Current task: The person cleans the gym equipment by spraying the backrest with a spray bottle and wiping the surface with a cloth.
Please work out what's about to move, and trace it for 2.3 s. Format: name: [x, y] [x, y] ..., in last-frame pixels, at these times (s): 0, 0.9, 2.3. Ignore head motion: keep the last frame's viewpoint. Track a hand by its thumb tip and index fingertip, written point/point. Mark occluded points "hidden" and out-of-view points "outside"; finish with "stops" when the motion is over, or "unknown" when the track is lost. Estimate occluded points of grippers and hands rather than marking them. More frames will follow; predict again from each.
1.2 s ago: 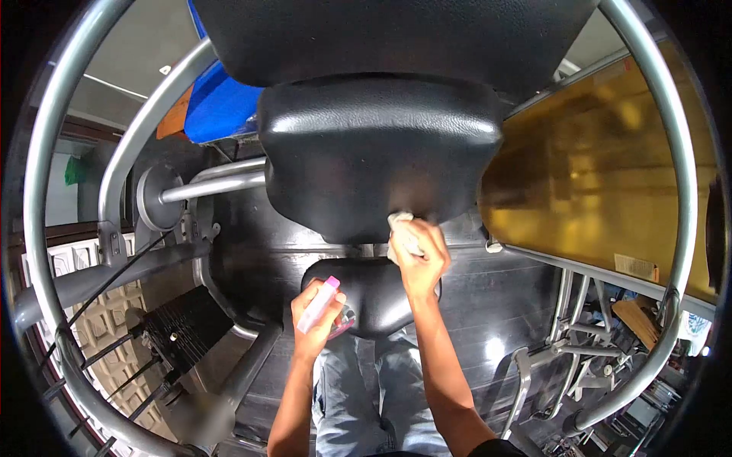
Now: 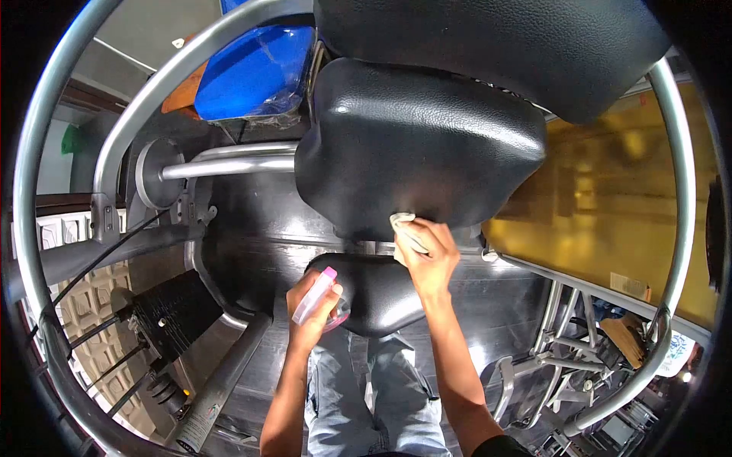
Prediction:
clear spray bottle with pink nozzle: [324, 303] [310, 311] [291, 321]
off-white cleaning cloth: [405, 232] [393, 238] [340, 220]
left hand: [340, 286]/[335, 287] [325, 292]/[323, 297] [301, 305]/[301, 313]
right hand: [399, 233]/[407, 220] [392, 223]/[404, 212] [354, 226]/[340, 216]

